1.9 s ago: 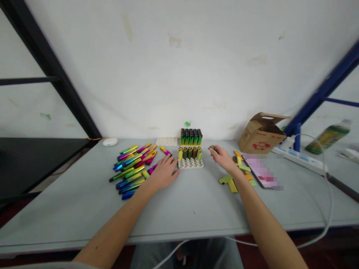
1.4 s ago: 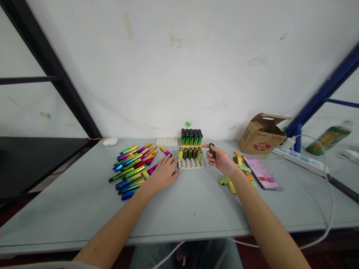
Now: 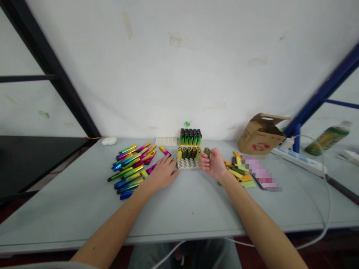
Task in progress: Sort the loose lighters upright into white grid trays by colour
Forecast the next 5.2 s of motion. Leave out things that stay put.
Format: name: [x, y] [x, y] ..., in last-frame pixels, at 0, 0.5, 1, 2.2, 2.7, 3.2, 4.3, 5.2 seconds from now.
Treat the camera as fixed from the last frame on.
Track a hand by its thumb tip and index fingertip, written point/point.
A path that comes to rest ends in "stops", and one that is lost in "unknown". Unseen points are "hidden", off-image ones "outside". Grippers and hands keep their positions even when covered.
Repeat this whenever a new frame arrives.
dark green lighter: [207, 152] [196, 159] [197, 158] [202, 149] [196, 155] [195, 155] [195, 155] [193, 153]
right hand: [207, 149]/[209, 157] [195, 156]/[196, 163] [196, 154]/[195, 162] [200, 149]/[203, 142] [194, 157]/[193, 154] [198, 155]/[195, 153] [199, 155]/[196, 151] [196, 166]/[198, 145]

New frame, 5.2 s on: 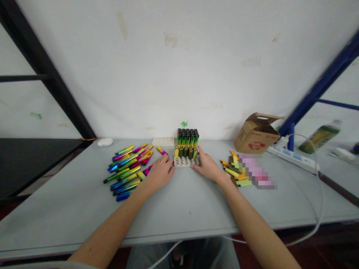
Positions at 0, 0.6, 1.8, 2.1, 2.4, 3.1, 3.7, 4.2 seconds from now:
brown lighter: hidden hidden hidden [213, 155] [210, 156] [208, 157] [207, 150] [205, 147]

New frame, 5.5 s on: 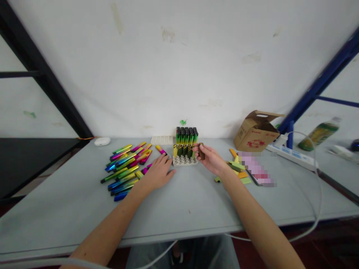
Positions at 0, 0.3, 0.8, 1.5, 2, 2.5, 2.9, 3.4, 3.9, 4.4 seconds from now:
brown lighter: [201, 150] [198, 153] [203, 148] [189, 155] [197, 155] stops
right hand: [199, 146]/[196, 146] [196, 148]/[191, 147] [199, 147]/[196, 144] [187, 156]/[183, 155] [195, 146]/[194, 158] [200, 147]/[196, 155] [198, 148]/[198, 156] [198, 150]/[199, 158] [201, 147]/[196, 154] [196, 151]/[189, 148]

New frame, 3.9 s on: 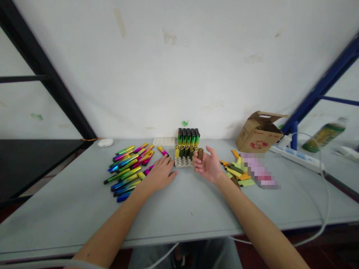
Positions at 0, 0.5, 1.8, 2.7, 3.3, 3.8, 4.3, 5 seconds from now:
brown lighter: [200, 154] [201, 155] [189, 155] [188, 155] [189, 155] [189, 155] stops
right hand: [203, 148]/[198, 155] [198, 152]/[191, 149] [189, 156]/[186, 154] [191, 153]/[184, 151] [192, 152]/[186, 151] [192, 152]/[185, 151] [190, 153]/[185, 149] [203, 153]/[199, 146]

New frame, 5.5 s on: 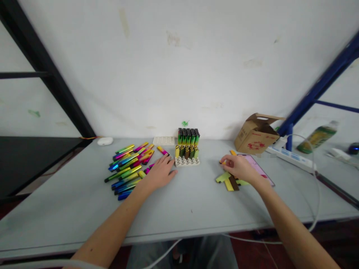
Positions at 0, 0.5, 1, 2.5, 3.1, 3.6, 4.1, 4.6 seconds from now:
brown lighter: [234, 183] [234, 183] [227, 176] [199, 148] [202, 150] stops
light green lighter: [223, 177] [223, 177] [217, 177] [215, 180] stops
right hand: [221, 165]/[220, 165] [232, 179]/[232, 179] [222, 172]/[220, 172] [199, 143]/[192, 143] [202, 142]/[202, 152] [201, 147]/[202, 154] stops

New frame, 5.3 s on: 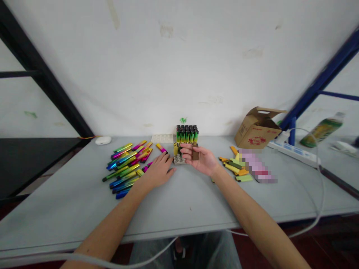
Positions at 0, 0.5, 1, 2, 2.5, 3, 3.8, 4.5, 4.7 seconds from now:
brown lighter: [195, 152] [189, 151] [187, 150] [182, 151] stops
right hand: [191, 149]/[183, 146] [190, 146]/[183, 147] [189, 146]/[188, 141] [185, 148]/[179, 148] [184, 150]/[180, 149] [187, 150]/[181, 147] [196, 152]/[194, 141] [204, 163]/[205, 158] [207, 172]/[207, 162]

